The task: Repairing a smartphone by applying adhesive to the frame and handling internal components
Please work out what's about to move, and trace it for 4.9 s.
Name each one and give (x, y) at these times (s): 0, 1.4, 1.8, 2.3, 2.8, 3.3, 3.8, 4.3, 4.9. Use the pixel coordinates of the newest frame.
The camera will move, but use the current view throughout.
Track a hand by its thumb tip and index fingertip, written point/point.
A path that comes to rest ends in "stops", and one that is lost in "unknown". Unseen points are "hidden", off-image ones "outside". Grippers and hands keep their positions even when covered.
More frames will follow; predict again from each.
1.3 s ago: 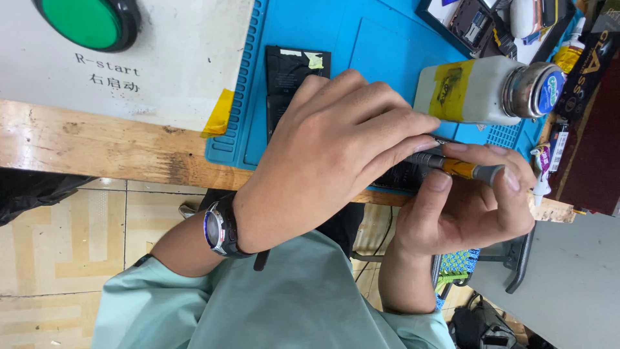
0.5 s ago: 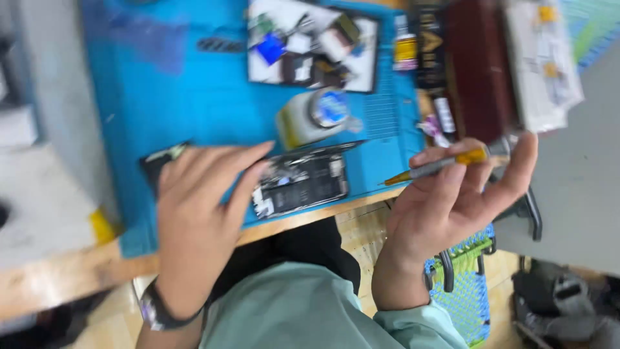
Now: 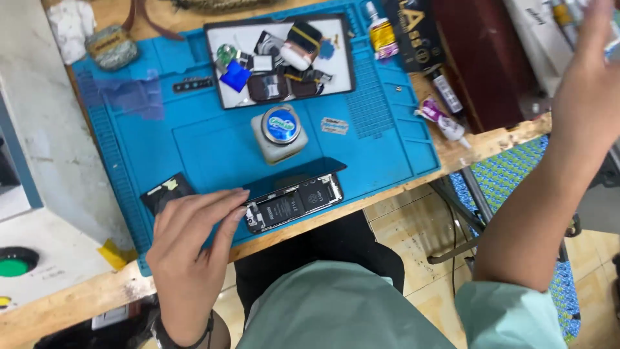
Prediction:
black smartphone: (294, 201) (293, 181) (295, 184) (299, 178) (298, 184) (293, 196) (292, 196) (291, 199) (287, 222)
left hand: (241, 209)/(246, 196) (245, 202)/(244, 191) (247, 199)/(244, 191) (231, 172)/(232, 170) (236, 177)/(236, 163) (233, 192)/(236, 175) (232, 194)/(234, 183) (238, 201)/(229, 173) unknown

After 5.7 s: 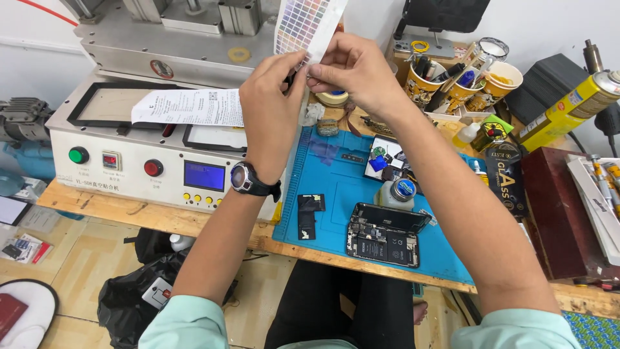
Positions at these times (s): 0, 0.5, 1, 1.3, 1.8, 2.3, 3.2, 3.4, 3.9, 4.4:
sheet of small stickers: (306, 27) (304, 30) (303, 32) (300, 33) stops
left hand: (306, 69)/(305, 50) (305, 67)/(303, 57) (304, 64)/(305, 64) (300, 61)/(303, 62) (297, 59)/(301, 60) (298, 63)/(302, 63) (302, 74)/(304, 62) (302, 71)/(305, 66) (299, 68)/(301, 64) (301, 70)/(306, 67)
right hand: (310, 70)/(309, 59) (309, 65)/(312, 68) stops

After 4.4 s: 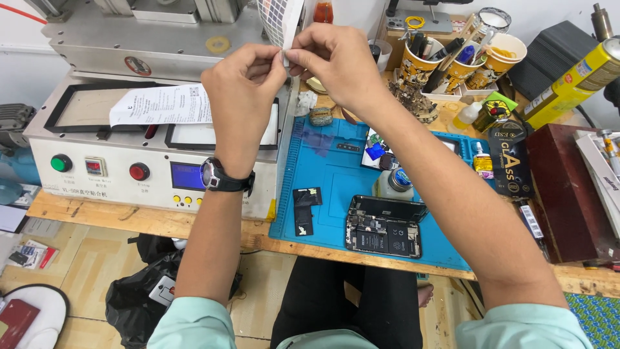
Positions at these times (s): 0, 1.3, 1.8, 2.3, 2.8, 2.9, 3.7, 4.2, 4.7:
tiny sticker: hidden hidden (387, 258) (381, 251) (370, 223) (369, 224) (366, 221) (367, 221) (370, 224)
left hand: (281, 57)/(286, 54) (339, 223)/(339, 220) (382, 254)/(383, 247) (376, 248)/(376, 240) (352, 263)/(351, 260) (351, 264)/(350, 262) (349, 264)/(348, 261) (343, 258)/(342, 250) (370, 204)/(367, 177)
right hand: (287, 54)/(290, 58) (402, 206)/(406, 204) (395, 264)/(400, 256) (389, 252)/(391, 251) (373, 219)/(377, 221) (373, 220)/(376, 221) (370, 222)/(369, 218) (366, 251)/(369, 222) (438, 190)/(443, 182)

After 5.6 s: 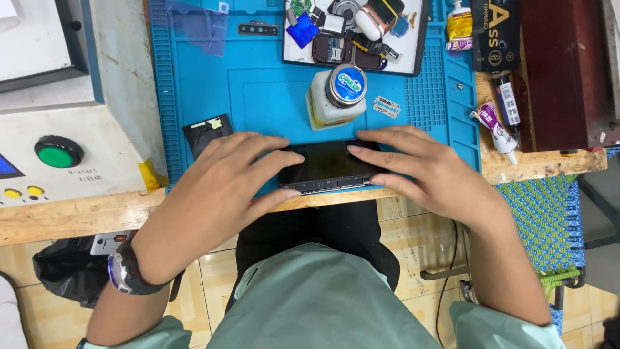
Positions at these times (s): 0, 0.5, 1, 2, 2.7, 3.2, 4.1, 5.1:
black smartphone: (329, 166) (333, 168) (348, 186) (368, 211) (350, 187) (319, 177) (309, 213) (320, 187)
left hand: (295, 196)/(297, 156) (301, 209)/(309, 147) (330, 228)/(315, 168) (321, 237)/(342, 193) (337, 231)/(320, 165) (350, 215)/(296, 139) (337, 231)/(293, 213) (342, 219)/(315, 126)
right hand: (376, 181)/(353, 149) (369, 196)/(345, 163) (383, 192)/(357, 181) (388, 213)/(389, 149) (353, 190)/(376, 159) (335, 186)/(391, 157) (336, 196)/(378, 205) (337, 211)/(364, 149)

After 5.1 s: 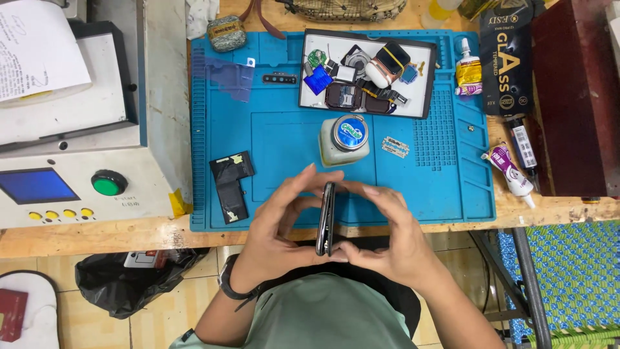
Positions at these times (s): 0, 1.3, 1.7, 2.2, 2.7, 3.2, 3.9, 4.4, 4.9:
black smartphone: (326, 219) (311, 235) (311, 235) (311, 232) (312, 234) (301, 236) stops
white and purple glue tube: (509, 171) (509, 171) (506, 168) (494, 227) (468, 233) (455, 223) (454, 223) (454, 203) (446, 189)
small white glue cap: (530, 202) hidden hidden (458, 203) (455, 206) (463, 178) (472, 197) (479, 179) (445, 177)
left hand: (337, 253)/(314, 168) (321, 261)/(292, 190) (321, 263)/(293, 187) (322, 259)/(293, 186) (322, 262)/(296, 188) (320, 270)/(293, 197) stops
right hand: (339, 244)/(363, 188) (534, 72)/(528, 64) (508, 189)/(529, 175) (474, 221)/(492, 196) (452, 217)/(448, 194) (477, 250)/(457, 196) (469, 198)/(447, 214) (463, 176)/(459, 176) (443, 177)/(439, 174)

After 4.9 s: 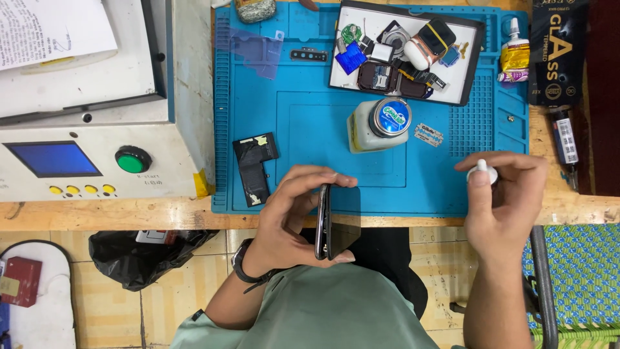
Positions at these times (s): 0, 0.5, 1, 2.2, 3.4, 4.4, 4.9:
white and purple glue tube: (482, 178) hidden hidden hidden hidden hidden (456, 178)
small white glue cap: (481, 166) (458, 168) (439, 170) (443, 169) (423, 171) (421, 174) (410, 172)
right hand: (486, 166)/(480, 162) (465, 170)/(448, 179) (447, 171)/(435, 179) (443, 171)/(438, 175) (424, 173)/(425, 170) (420, 175)/(427, 170) (419, 196)/(446, 135)

